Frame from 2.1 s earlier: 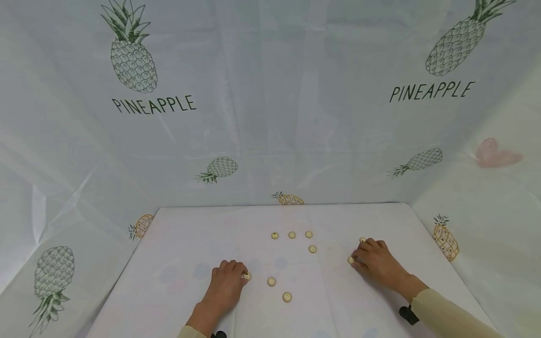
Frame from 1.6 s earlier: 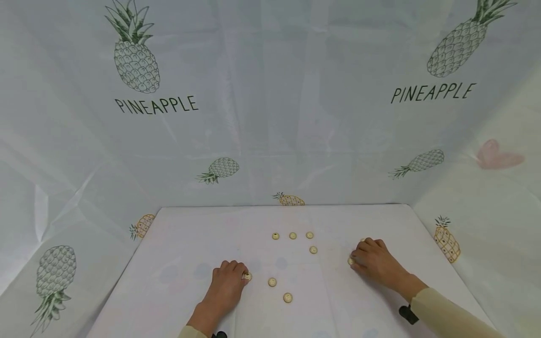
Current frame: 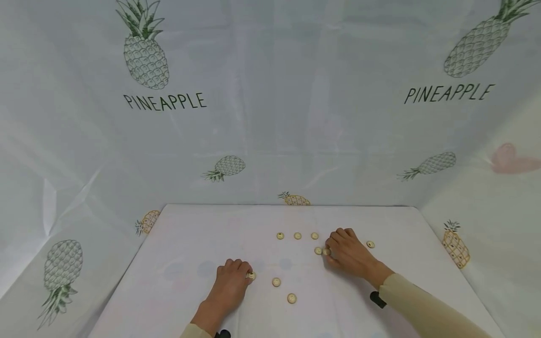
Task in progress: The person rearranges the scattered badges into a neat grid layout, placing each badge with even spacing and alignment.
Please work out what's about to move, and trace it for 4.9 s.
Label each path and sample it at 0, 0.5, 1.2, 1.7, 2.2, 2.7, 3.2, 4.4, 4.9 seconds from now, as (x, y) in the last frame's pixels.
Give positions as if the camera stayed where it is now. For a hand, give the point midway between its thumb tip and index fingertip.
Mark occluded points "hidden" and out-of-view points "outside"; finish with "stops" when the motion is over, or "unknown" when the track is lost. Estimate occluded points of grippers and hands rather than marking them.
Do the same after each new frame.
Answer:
round gold badge: (326, 252) (312, 250) (301, 250) stops
right hand: (332, 254) (317, 252) (305, 253) (303, 254) (303, 254) (309, 248) (337, 241) (375, 250) (376, 248)

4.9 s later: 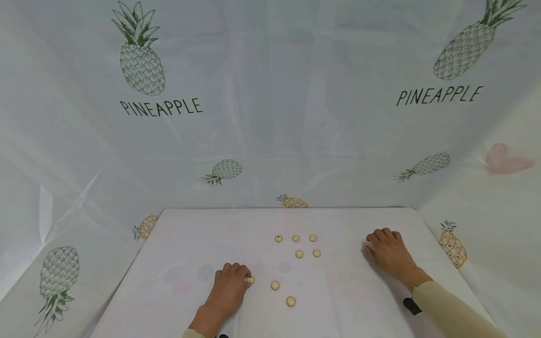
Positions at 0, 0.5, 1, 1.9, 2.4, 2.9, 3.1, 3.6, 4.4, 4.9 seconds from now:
round gold badge with dark mark: hidden (367, 248) (367, 249) (349, 246) (331, 246) (312, 250) (306, 251) (290, 254) (279, 255) (279, 255)
right hand: (374, 249) (377, 252) (373, 254) (356, 251) (336, 250) (316, 252) (310, 255) (293, 259) (282, 259) (281, 259)

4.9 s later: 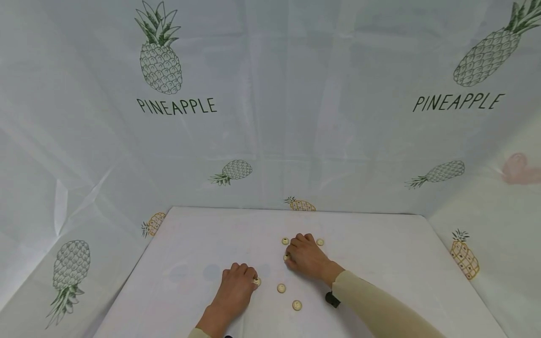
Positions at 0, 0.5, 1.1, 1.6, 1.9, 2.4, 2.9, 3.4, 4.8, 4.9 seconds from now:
round gold badge: (297, 305) (297, 305) (297, 305) (297, 305) (297, 305) (302, 296) (308, 289) (311, 287) (316, 278) (319, 277)
right hand: (289, 261) (289, 261) (301, 264) (301, 289) (299, 309) (304, 302) (311, 295) (313, 291) (321, 280) (323, 279)

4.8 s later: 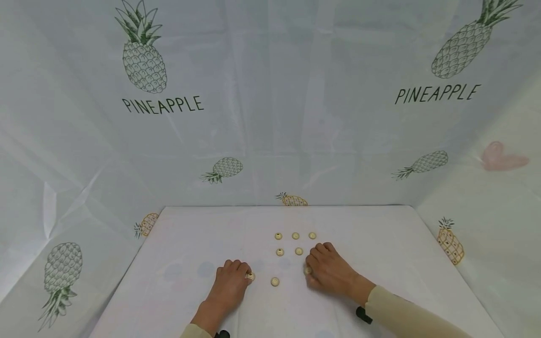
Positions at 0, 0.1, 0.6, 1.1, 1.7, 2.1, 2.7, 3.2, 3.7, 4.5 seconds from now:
round gold badge: (308, 270) (310, 269) (321, 264) (319, 267) (319, 268) (319, 268) hidden hidden (319, 267) (319, 267)
right hand: (312, 272) (314, 270) (325, 267) (324, 269) (324, 270) (324, 270) (320, 264) (297, 265) (276, 281) (275, 285)

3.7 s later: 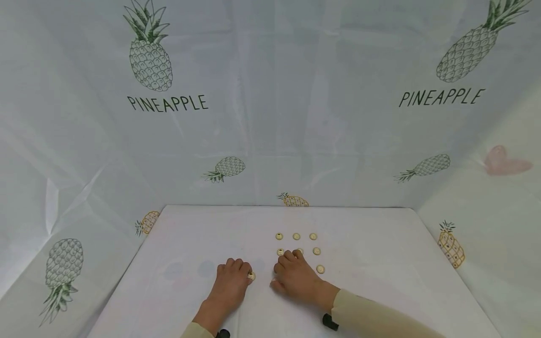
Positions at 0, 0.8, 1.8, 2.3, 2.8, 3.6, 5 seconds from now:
round gold badge: (275, 282) (275, 282) (276, 282) (277, 282) (278, 281) (308, 268) (301, 271)
right hand: (276, 282) (276, 286) (278, 285) (279, 287) (281, 285) (311, 272) (305, 275)

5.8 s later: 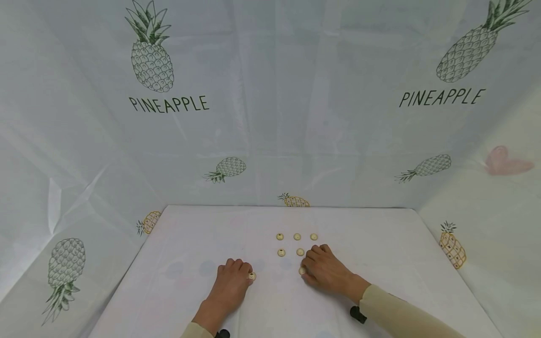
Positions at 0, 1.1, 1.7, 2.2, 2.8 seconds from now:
round gold badge with dark mark: (252, 276) (252, 276) (269, 272) (280, 270) (281, 271)
left hand: (251, 283) (251, 281) (269, 276) (280, 273) (282, 275)

